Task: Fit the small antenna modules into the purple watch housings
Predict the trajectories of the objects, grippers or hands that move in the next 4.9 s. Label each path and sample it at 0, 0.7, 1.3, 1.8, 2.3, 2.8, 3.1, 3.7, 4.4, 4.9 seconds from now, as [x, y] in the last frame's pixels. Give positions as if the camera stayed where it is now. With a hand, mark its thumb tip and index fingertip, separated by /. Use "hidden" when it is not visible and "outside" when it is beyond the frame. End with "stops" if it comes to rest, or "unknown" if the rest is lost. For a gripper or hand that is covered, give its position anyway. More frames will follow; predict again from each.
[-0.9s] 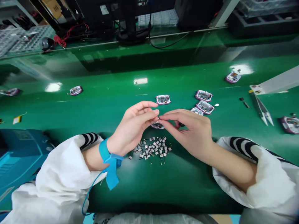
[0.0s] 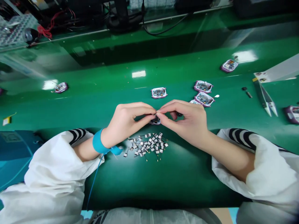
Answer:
purple watch housing: [156, 120] [154, 115] stops
black pen-shaped tool: hidden hidden hidden hidden hidden hidden hidden [174, 104] [162, 112] [159, 112]
left hand: [155, 117]/[157, 115] [153, 119]/[156, 118] [152, 116]/[154, 116] [153, 116]/[154, 115] [152, 116]/[153, 115] [152, 116]/[154, 116] [153, 117]/[155, 116] [153, 117]/[154, 117] [149, 115]/[149, 119] [151, 115]/[149, 119]
right hand: [160, 114]/[160, 116] [157, 122]/[156, 108] [157, 118]/[156, 107] [158, 117]/[156, 108] [158, 117]/[157, 108] [157, 117]/[157, 109] [157, 117]/[157, 108] [168, 107]/[164, 101] [158, 114]/[162, 115] [158, 110]/[162, 116]

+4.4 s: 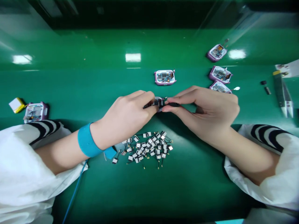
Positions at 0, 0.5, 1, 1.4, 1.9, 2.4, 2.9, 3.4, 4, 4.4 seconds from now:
purple watch housing: [158, 104] [157, 107] [156, 106] [134, 116] [129, 126] [131, 126] [133, 123] hidden hidden [131, 123]
black pen-shaped tool: [172, 105] [168, 103] [212, 71] hidden hidden hidden hidden hidden hidden hidden
left hand: [151, 108]/[148, 113] [153, 107]/[149, 113] [156, 112]/[158, 89] [148, 117]/[158, 84] [144, 127]/[148, 102] [142, 129]/[146, 97] [143, 126]/[144, 97] [147, 126]/[140, 96] [149, 130]/[140, 105] [149, 130]/[140, 107]
right hand: [166, 108]/[171, 108] [166, 101]/[173, 110] [189, 84]/[191, 87] [148, 113]/[149, 106] [152, 116]/[152, 117] [148, 112]/[150, 111] [150, 110]/[147, 108] [143, 104]/[147, 107] [145, 107]/[153, 112] [150, 113]/[149, 112]

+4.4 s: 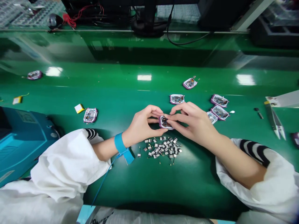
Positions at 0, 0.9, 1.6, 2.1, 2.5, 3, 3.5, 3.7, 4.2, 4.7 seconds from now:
purple watch housing: [166, 122] [165, 104] [138, 79] stops
purple watch housing: [190, 83] [190, 83] [191, 78] [175, 116] [177, 117] [176, 115] stops
small antenna module with wire: hidden hidden hidden hidden [164, 128] [157, 118] [173, 111] hidden hidden hidden
left hand: [168, 133]/[162, 116] [162, 111]/[156, 97] [170, 135]/[169, 132] [165, 133]/[168, 131] [166, 125]/[166, 124] [160, 111]/[162, 110] [172, 113]/[173, 113] [172, 116]/[173, 116] [176, 119]/[174, 119] [174, 118]/[175, 117]
right hand: [169, 121]/[167, 121] [193, 97]/[180, 94] [189, 87]/[192, 67] [176, 125]/[177, 108] [181, 117]/[178, 111] [160, 132]/[157, 122] [177, 120]/[175, 112] [181, 113]/[178, 113] [173, 122]/[174, 110] [173, 122]/[174, 110]

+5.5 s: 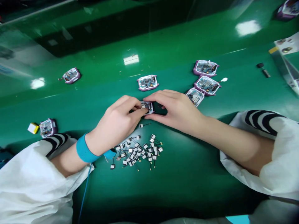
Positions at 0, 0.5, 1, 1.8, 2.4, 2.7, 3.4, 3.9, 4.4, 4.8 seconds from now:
black pen-shaped tool: hidden hidden hidden [163, 100] [159, 104] [155, 108] [152, 108] [178, 91] [172, 95] [161, 98]
left hand: [144, 114]/[147, 111] [143, 114]/[146, 112] [145, 114]/[146, 113] [141, 114]/[146, 113] [141, 114]/[145, 113] [142, 114]/[142, 116] [142, 113]/[142, 116] [140, 113]/[147, 111] [145, 113]/[149, 110] [145, 113]/[150, 111]
right hand: [146, 117]/[145, 103] [147, 116]/[144, 104] [147, 116]/[145, 105] [161, 106]/[155, 97] [154, 107]/[152, 107] [151, 109]/[148, 111] [149, 108]/[153, 114] [177, 90]/[182, 92] [171, 96]/[180, 98] [158, 96]/[169, 97]

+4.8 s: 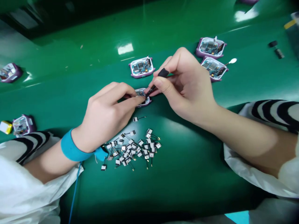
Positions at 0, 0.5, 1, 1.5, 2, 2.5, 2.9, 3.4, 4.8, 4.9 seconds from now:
black pen-shaped tool: [156, 82] [158, 81] [159, 81] [159, 81] [159, 81] [158, 82] [159, 82] [158, 84] [149, 97] [149, 96]
left hand: [139, 103]/[145, 101] [140, 104]/[143, 101] [139, 104]/[143, 102] [140, 104]/[144, 101] [140, 105]/[143, 101] [139, 105]/[144, 102] [141, 104]/[145, 101] [139, 104]/[143, 102] [141, 104]/[136, 106] [140, 104]/[136, 106]
right hand: [153, 77]/[167, 81] [156, 79]/[172, 83] [155, 79]/[172, 83] [155, 81]/[170, 83] [153, 81]/[169, 84] [154, 81]/[168, 83] [155, 78]/[169, 84] [154, 83]/[170, 86] [144, 93]/[150, 99] [144, 93]/[151, 99]

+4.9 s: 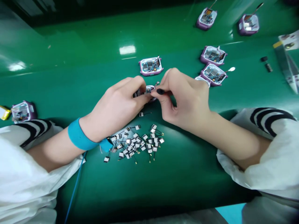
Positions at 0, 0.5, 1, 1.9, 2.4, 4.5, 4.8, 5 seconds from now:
purple watch housing: [149, 93] [149, 93] [150, 88] [148, 93] [151, 92] hidden [160, 88] [145, 93]
black pen-shaped tool: [160, 91] [198, 63] [178, 85] hidden hidden hidden hidden hidden
left hand: [149, 100]/[143, 102] [147, 98]/[150, 97] [149, 96]/[158, 93] [145, 94]/[148, 91] [149, 98]/[151, 98] unknown
right hand: [155, 88]/[161, 94] [190, 64]/[202, 66] [158, 96]/[162, 97] [153, 104]/[148, 78] [155, 100]/[151, 78] unknown

